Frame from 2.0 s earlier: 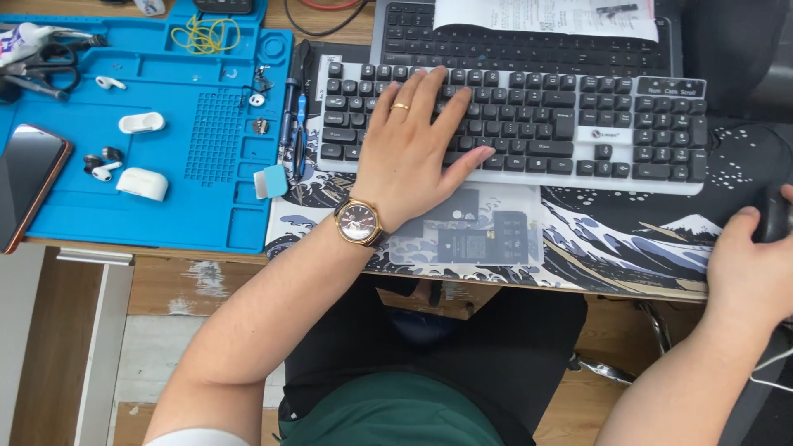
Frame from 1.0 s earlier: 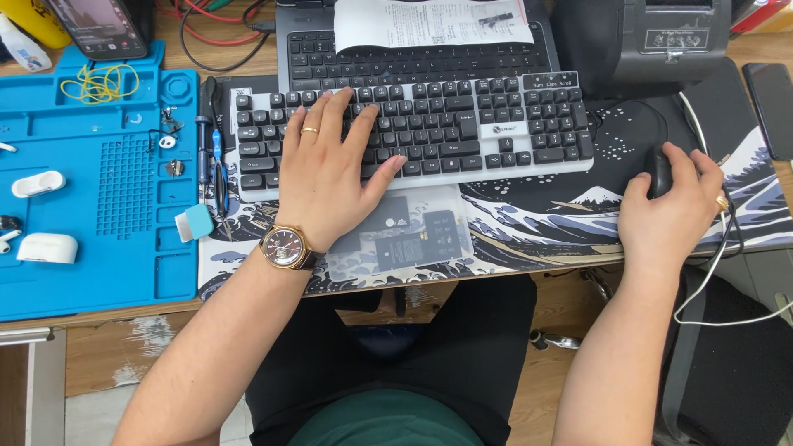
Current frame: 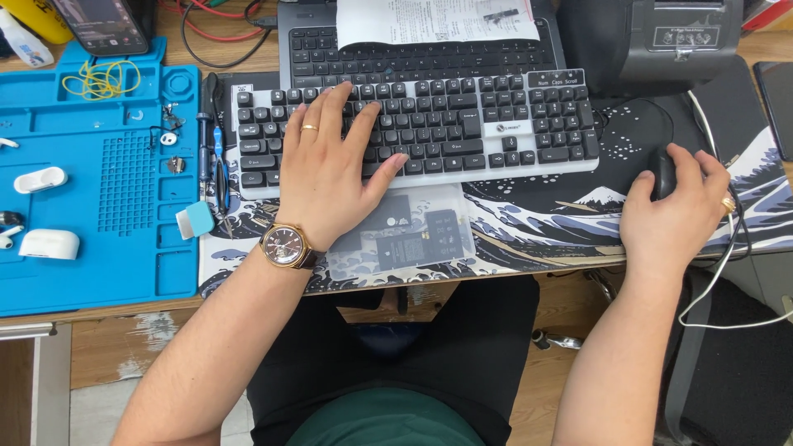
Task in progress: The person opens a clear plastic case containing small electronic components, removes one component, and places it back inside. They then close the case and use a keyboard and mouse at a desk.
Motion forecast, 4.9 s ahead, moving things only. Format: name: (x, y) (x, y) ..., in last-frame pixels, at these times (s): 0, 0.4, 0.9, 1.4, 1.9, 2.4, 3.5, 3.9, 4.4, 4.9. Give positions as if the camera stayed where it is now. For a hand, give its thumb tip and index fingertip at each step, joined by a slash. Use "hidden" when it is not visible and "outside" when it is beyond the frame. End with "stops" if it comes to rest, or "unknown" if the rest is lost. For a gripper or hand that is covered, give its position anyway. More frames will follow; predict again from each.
right hand: (650, 176)/(670, 148) (646, 178)/(680, 159) (649, 183)/(669, 155) (647, 184)/(662, 155) (646, 183)/(662, 155) (640, 182)/(657, 158) (645, 177)/(671, 152) (639, 181)/(656, 157) (640, 183)/(655, 158) (646, 174)/(667, 150)

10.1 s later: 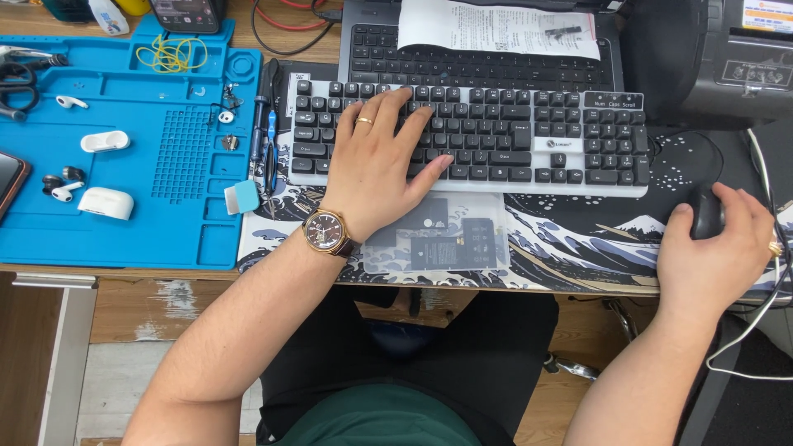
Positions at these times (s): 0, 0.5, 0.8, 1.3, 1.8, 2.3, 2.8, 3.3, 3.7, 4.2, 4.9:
right hand: (688, 209)/(714, 187) (693, 208)/(719, 187) (692, 207)/(718, 187) (688, 205)/(718, 182) (687, 200)/(717, 179) (686, 202)/(717, 179) (690, 206)/(728, 181) (704, 208)/(734, 180) (701, 208)/(727, 180) (689, 209)/(717, 183) (685, 211)/(712, 183)

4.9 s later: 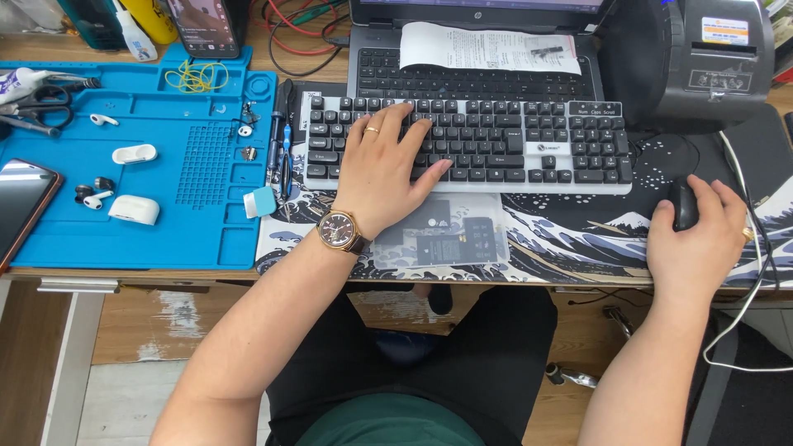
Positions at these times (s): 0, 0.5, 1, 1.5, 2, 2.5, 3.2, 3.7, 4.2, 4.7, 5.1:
right hand: (669, 205)/(691, 179) (667, 203)/(687, 183) (667, 206)/(684, 188) (667, 211)/(682, 191) (664, 214)/(678, 194) (664, 214)/(678, 192) (672, 203)/(693, 182) stops

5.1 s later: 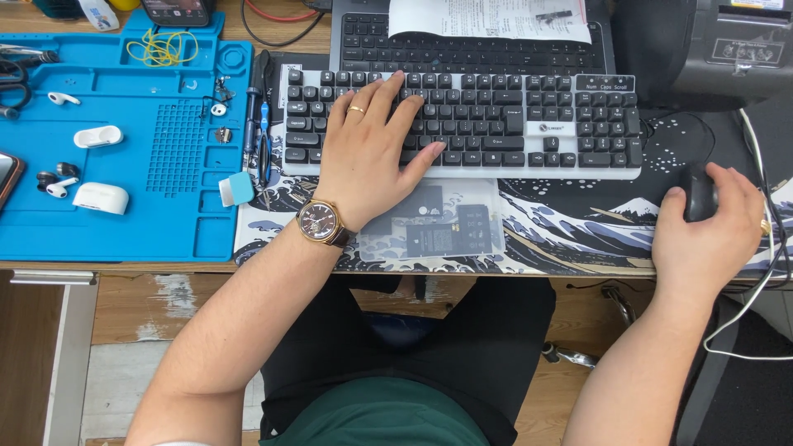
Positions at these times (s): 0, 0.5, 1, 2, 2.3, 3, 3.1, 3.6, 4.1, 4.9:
black computer mouse: (700, 192) (702, 194) (703, 193) (710, 194) (703, 197) (699, 213) (692, 213) (686, 198) stops
right hand: (681, 192)/(710, 168) (681, 195)/(717, 178) (683, 193)/(720, 172) (688, 191)/(722, 169) (683, 196)/(715, 171) (678, 208)/(702, 201) (676, 208)/(689, 227) (669, 200)/(689, 177) stops

